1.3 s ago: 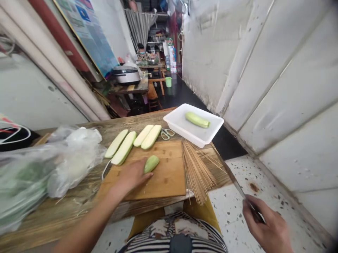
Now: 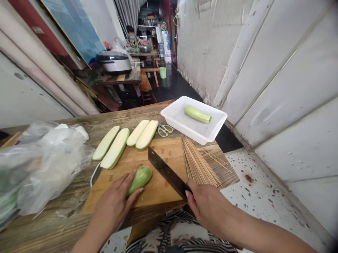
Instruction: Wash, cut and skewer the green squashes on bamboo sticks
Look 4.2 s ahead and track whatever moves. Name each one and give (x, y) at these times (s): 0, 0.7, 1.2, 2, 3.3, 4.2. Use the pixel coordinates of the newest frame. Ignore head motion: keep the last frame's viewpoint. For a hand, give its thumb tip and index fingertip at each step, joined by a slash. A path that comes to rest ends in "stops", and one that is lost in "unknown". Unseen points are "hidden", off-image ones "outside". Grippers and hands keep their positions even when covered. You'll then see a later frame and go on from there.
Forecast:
cleaver with wooden handle: (168, 174) (163, 175) (157, 175) (213, 182) (261, 175) (142, 171)
green squash: (136, 183) (133, 183) (131, 184) (141, 188) (134, 175) (134, 182)
left hand: (141, 191)/(137, 172) (140, 188)/(138, 169) (139, 188)/(136, 170) (165, 164)/(159, 152) (140, 179)/(129, 163) (141, 190)/(117, 177)
right hand: (189, 191)/(189, 196) (192, 203)/(189, 204) (184, 209)/(182, 205) (255, 204)/(248, 193) (262, 207)/(261, 203) (164, 184)/(171, 193)

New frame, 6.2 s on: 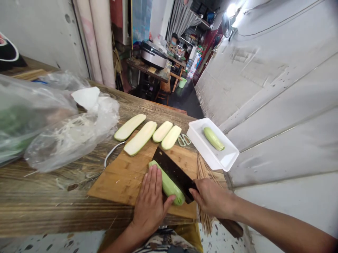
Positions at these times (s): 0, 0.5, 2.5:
cleaver with wooden handle: (175, 174) (173, 178) (284, 225)
long squash half: hidden (183, 171) (205, 165)
left hand: (175, 195)/(161, 170) (177, 198)/(165, 175) (199, 167)/(198, 160)
right hand: (192, 190)/(195, 195) (191, 201)/(192, 204) (292, 251)/outside

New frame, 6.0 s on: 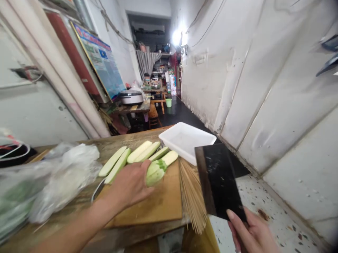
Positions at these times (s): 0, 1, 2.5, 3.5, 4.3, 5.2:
cleaver with wooden handle: (219, 181) (140, 195) (154, 177) (138, 187) (131, 188) (131, 193)
green squash: (152, 174) (127, 199) (76, 193) (89, 217) (93, 216) (90, 217)
left hand: (150, 185)/(149, 170) (118, 212)/(120, 200) (81, 191)/(75, 186) (79, 229)/(74, 226) (86, 232)/(85, 217) (82, 232)/(82, 223)
right hand: (227, 210)/(233, 229) (154, 205)/(160, 213) (165, 192)/(169, 202) (151, 196)/(156, 202) (146, 195)/(151, 202) (146, 198)/(151, 203)

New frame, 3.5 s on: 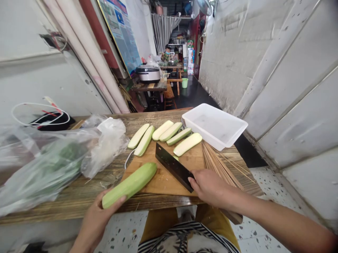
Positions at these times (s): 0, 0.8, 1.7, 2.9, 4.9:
cleaver with wooden handle: (175, 167) (168, 166) (168, 171) (242, 212) hidden
green squash: (130, 185) (133, 184) (131, 185) (151, 164) (150, 165)
left hand: (125, 194)/(118, 189) (130, 197)/(126, 184) (127, 197)/(124, 188) (187, 166)/(180, 161) (182, 154)/(172, 140)
right hand: (190, 178)/(194, 184) (185, 176)/(189, 183) (184, 179)/(188, 184) (287, 232)/(276, 217) unknown

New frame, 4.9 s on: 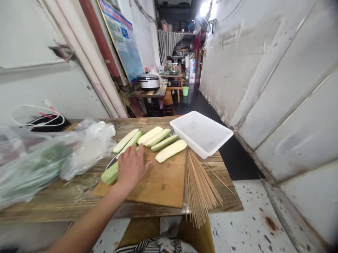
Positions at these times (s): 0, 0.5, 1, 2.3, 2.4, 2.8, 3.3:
cleaver with wooden handle: hidden (174, 183) (151, 165) (123, 166) (122, 165) (118, 165) (114, 166)
green squash: (117, 169) (114, 172) (136, 177) (123, 179) (123, 178) (122, 179) (115, 179)
left hand: (151, 160)/(144, 145) (115, 176)/(117, 162) (126, 183)/(139, 175) (128, 195)/(118, 177) (127, 195)/(118, 177) (126, 196)/(118, 177) (120, 197)/(113, 178)

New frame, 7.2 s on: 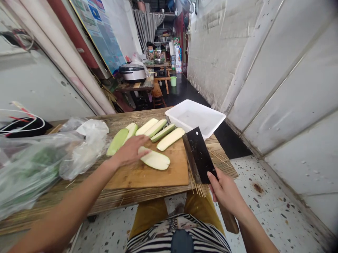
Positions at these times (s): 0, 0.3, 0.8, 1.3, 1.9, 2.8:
cleaver with wooden handle: (200, 155) (197, 157) (195, 158) (180, 159) (157, 142) (160, 146)
long squash half: (154, 159) (154, 159) (138, 171) (142, 172) (140, 166) (140, 165)
left hand: (148, 151)/(148, 140) (157, 169)/(165, 154) (149, 157)/(153, 166) (149, 157)/(145, 157) (149, 158)/(152, 154) (152, 156)/(154, 152)
right hand: (207, 173)/(209, 180) (207, 174)/(210, 183) (207, 176)/(210, 185) (194, 171)/(195, 176) (178, 151)/(174, 149) (175, 150)/(175, 151)

